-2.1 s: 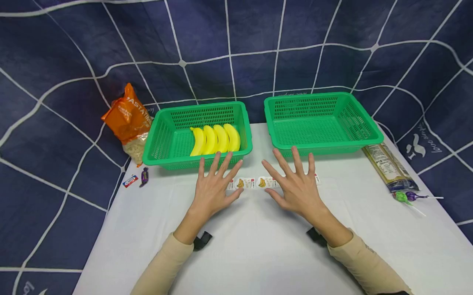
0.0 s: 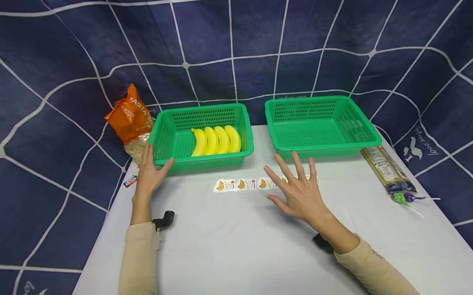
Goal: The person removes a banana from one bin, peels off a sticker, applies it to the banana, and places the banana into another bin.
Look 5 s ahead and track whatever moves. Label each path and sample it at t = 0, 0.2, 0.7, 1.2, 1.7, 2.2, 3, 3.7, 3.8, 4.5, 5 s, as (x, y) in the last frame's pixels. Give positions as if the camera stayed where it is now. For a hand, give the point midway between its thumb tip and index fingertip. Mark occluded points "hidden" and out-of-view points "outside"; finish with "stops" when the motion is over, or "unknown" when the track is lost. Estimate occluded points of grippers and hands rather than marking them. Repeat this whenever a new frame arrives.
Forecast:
right hand: (265, 184) (265, 184) (261, 181) (238, 167) (207, 130) (192, 123) (197, 130) (193, 136) (192, 137) (191, 140) (192, 137)

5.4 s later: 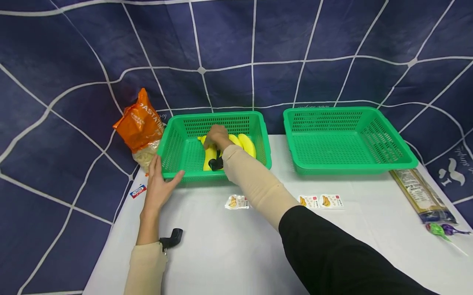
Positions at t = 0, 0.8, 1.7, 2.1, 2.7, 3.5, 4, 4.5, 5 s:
yellow banana: (211, 154) (209, 149) (233, 139) (264, 155) (299, 222) (302, 255) stops
right hand: (206, 145) (204, 137) (228, 123) (258, 142) (291, 206) (296, 242) stops

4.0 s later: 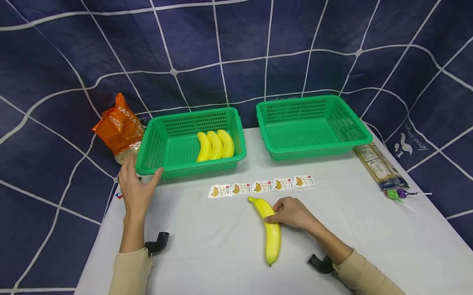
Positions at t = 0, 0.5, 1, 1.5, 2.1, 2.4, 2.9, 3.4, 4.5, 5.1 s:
left hand: (143, 163) (200, 191) (208, 197) (208, 199) unknown
right hand: (268, 220) (268, 222) (269, 222) (269, 222) (261, 203) (236, 198) (214, 193) (210, 196) stops

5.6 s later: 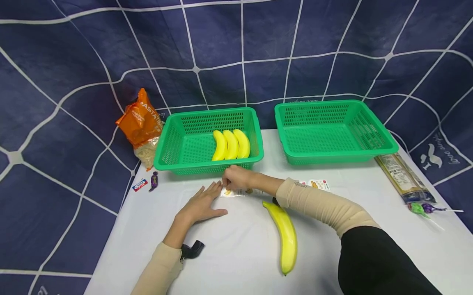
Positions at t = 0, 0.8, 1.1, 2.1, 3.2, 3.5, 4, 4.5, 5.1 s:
white sticker with banana picture: (231, 192) (232, 194) (233, 193) (261, 190) (292, 214) (293, 220) (293, 230) stops
left hand: (222, 200) (221, 200) (222, 200) (223, 199) (279, 226) stops
right hand: (223, 189) (227, 193) (228, 191) (254, 184) (289, 204) (291, 209) (290, 219) stops

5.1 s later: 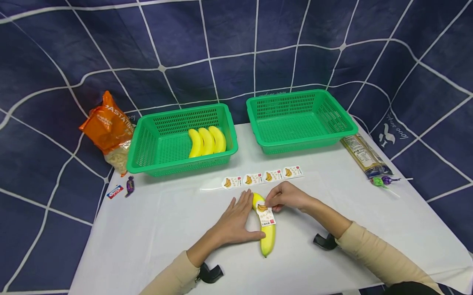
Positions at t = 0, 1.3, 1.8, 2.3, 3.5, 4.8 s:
right hand: (265, 207) (272, 224) (272, 224) (271, 225) (270, 225) (259, 211)

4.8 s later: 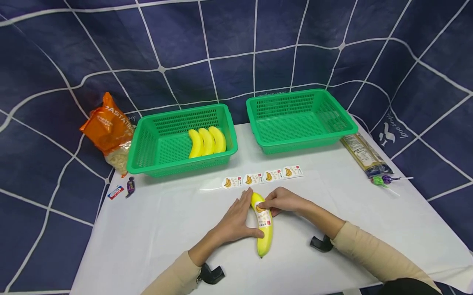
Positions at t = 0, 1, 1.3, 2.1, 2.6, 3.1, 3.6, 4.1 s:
yellow banana: (265, 222) (267, 223) (266, 223) (266, 222) (266, 222) (267, 221) (280, 216) (302, 187)
white sticker with banana picture: (263, 216) (265, 216) (265, 216) (265, 216) (265, 216) (266, 215) (278, 209) (298, 180)
right hand: (259, 211) (261, 212) (261, 212) (261, 212) (261, 212) (261, 211) (273, 204) (293, 173)

